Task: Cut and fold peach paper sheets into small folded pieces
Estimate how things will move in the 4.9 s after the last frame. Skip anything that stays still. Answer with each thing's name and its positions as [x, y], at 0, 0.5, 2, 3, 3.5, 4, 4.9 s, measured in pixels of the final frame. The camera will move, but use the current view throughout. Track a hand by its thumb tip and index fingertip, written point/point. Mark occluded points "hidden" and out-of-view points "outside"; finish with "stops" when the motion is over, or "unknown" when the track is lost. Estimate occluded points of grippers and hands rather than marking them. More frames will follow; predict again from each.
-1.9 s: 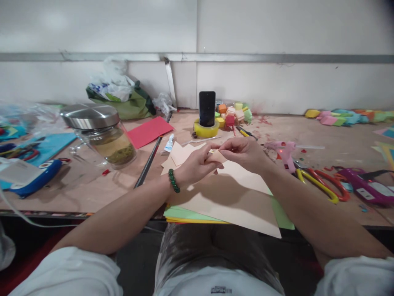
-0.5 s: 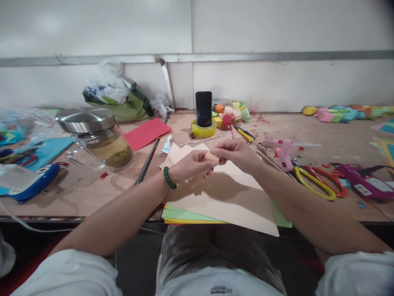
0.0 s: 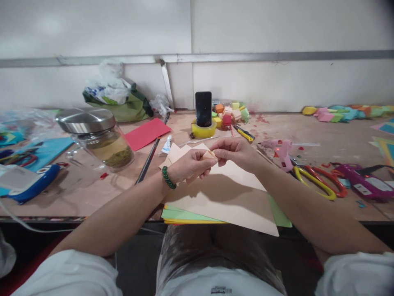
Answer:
small folded peach paper: [211, 155] [209, 156] [211, 168] [218, 166] stops
left hand: [221, 162]/[209, 169] [221, 163]/[210, 167] [210, 170]/[210, 165] [213, 178]/[216, 178] [215, 177]/[217, 177] [213, 177]/[218, 175] [211, 177]/[217, 175]
right hand: [211, 154]/[210, 152] [210, 159]/[216, 155] [222, 160]/[222, 159] [218, 165]/[228, 164] [219, 162]/[224, 161] [216, 159]/[218, 160] [214, 160]/[217, 157]

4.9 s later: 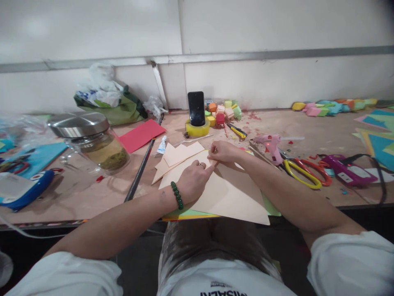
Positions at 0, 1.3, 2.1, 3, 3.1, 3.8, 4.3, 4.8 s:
small folded peach paper: [211, 164] [208, 167] [209, 167] [204, 175] [205, 173] [205, 172] [202, 177] [204, 173]
left hand: [205, 174]/[211, 172] [203, 176]/[206, 172] [202, 183]/[206, 177] [196, 189]/[204, 182] [195, 192]/[204, 184] [191, 194]/[200, 186] stops
right hand: [208, 157]/[211, 155] [204, 163]/[211, 156] [210, 161]/[214, 157] [201, 168]/[204, 169] [205, 163]/[207, 164] [209, 161]/[209, 161] [202, 173]/[203, 173] [211, 163]/[216, 160]

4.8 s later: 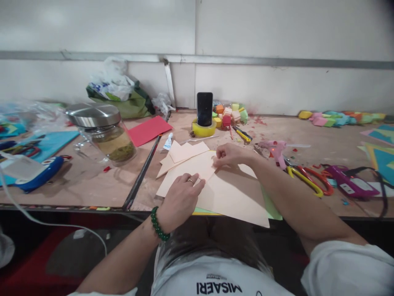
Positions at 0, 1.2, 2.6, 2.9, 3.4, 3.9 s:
small folded peach paper: [207, 172] [210, 167] [204, 160] [211, 164] stops
left hand: [195, 190]/[203, 183] [196, 189]/[205, 181] [196, 164]/[203, 159] [202, 169]/[209, 162] [205, 180]/[210, 182] [199, 184]/[207, 185]
right hand: [215, 162]/[220, 160] [212, 158]/[214, 156] [211, 163]/[212, 155] [218, 157]/[216, 156] [216, 167]/[214, 154] [221, 163]/[218, 153]

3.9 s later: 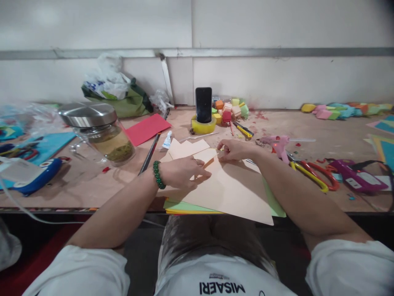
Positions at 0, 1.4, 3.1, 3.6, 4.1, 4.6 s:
small folded peach paper: [211, 163] [209, 147] [213, 157] [215, 158] [209, 156] [212, 157]
left hand: [200, 183]/[208, 183] [198, 151]/[203, 136] [205, 159]/[202, 144] [205, 157]/[201, 164] [203, 163]/[205, 166] [193, 172]/[194, 174]
right hand: [222, 160]/[218, 151] [213, 147]/[210, 145] [218, 149]/[209, 144] [217, 141]/[217, 144] [219, 165]/[218, 172] [232, 162]/[233, 165]

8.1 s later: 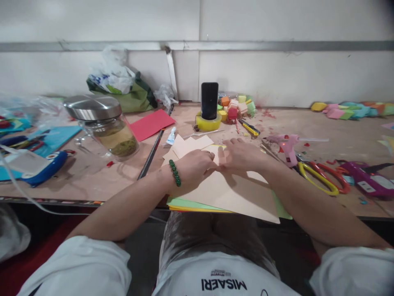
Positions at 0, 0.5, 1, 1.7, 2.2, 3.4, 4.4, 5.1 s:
small folded peach paper: [217, 165] [217, 164] [220, 163] [217, 157] [219, 145] [212, 156] [214, 158] [219, 145]
left hand: [212, 168]/[214, 173] [210, 171]/[209, 177] [205, 170]/[204, 175] [210, 162]/[208, 166] [205, 151]/[208, 154] [204, 161]/[201, 165] [200, 167]/[196, 161] [205, 140]/[207, 143]
right hand: [216, 166]/[222, 147] [216, 167]/[214, 147] [232, 165]/[227, 143] [223, 158]/[217, 156] [237, 147]/[228, 149] [221, 162]/[226, 164] [230, 168]/[237, 163] [222, 140]/[222, 128]

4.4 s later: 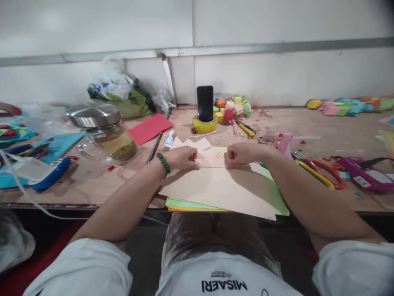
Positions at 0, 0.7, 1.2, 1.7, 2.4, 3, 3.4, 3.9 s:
small folded peach paper: [211, 159] [215, 146] [209, 140] [215, 144] [205, 139] [202, 134] [211, 155] [214, 134]
left hand: [198, 168]/[194, 162] [200, 142]/[203, 144] [206, 134]/[205, 143] [211, 140]/[211, 141] [204, 132]/[204, 139] [196, 129]/[197, 134] [206, 146]/[203, 152] [207, 138]/[206, 139]
right hand: [227, 168]/[234, 163] [217, 141]/[218, 129] [216, 136]/[218, 120] [214, 140]/[217, 129] [216, 136]/[223, 135] [223, 132]/[227, 139] [222, 138]/[220, 136] [216, 136]/[222, 126]

